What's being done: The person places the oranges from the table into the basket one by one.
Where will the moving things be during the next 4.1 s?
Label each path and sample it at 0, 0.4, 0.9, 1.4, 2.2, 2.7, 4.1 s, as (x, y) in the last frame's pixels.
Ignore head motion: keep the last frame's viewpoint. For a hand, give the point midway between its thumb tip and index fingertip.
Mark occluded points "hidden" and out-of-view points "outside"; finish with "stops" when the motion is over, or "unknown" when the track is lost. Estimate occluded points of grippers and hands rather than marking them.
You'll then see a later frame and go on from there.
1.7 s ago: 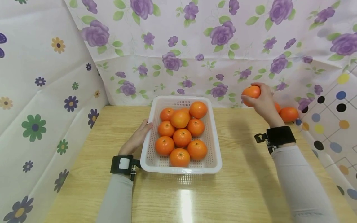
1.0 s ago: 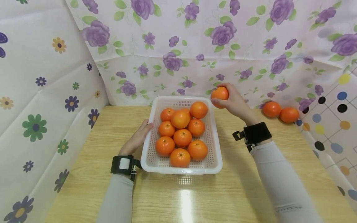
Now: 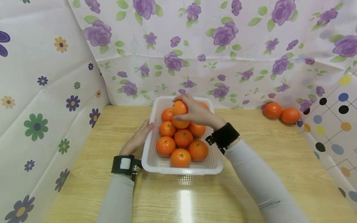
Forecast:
orange: (180, 110) (166, 122) (164, 129) stops
right hand: (172, 110) (158, 123) (155, 130) (155, 128) (153, 127) (171, 104) (250, 96)

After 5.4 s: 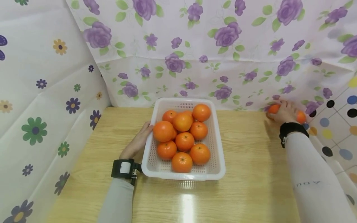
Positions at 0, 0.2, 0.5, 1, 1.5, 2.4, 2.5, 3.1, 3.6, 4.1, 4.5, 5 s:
orange: (275, 111) (275, 111) (275, 112) (272, 113) (269, 114) (263, 100) (261, 99) (253, 95) (232, 91) (207, 91) (195, 94) (184, 98)
right hand: (269, 107) (270, 108) (268, 109) (263, 112) (259, 113) (253, 98) (251, 96) (243, 92) (223, 87) (199, 91) (187, 94) (176, 99)

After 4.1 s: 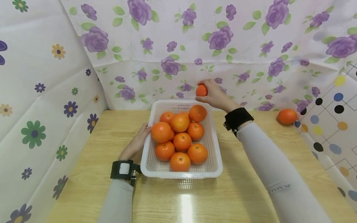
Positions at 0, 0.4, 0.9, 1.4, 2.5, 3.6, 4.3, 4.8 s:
orange: (202, 92) (191, 95) (180, 99) (177, 104) (175, 108) stops
right hand: (195, 92) (183, 96) (172, 100) (169, 104) (166, 106) (184, 92) (210, 85) (234, 86)

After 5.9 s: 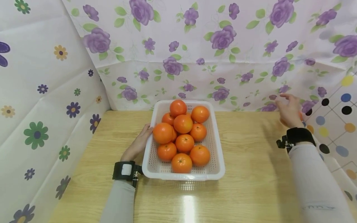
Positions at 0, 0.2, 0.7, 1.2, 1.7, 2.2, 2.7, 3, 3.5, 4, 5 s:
orange: hidden hidden (290, 116) (290, 116) (289, 117) (288, 120) (287, 122) (288, 123) (286, 120) (275, 108) (257, 96)
right hand: (274, 98) (278, 101) (283, 109) (284, 108) (280, 111) (280, 116) (279, 119) (279, 120) (277, 116) (266, 104) (248, 91)

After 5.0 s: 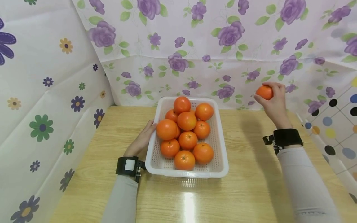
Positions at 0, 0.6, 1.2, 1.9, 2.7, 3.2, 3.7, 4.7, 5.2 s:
orange: (264, 95) (246, 93) (227, 97) (209, 108) (203, 118) (204, 126) (203, 130) (206, 134) (207, 134)
right hand: (254, 90) (236, 89) (217, 95) (199, 107) (193, 118) (195, 126) (194, 129) (195, 132) (194, 133)

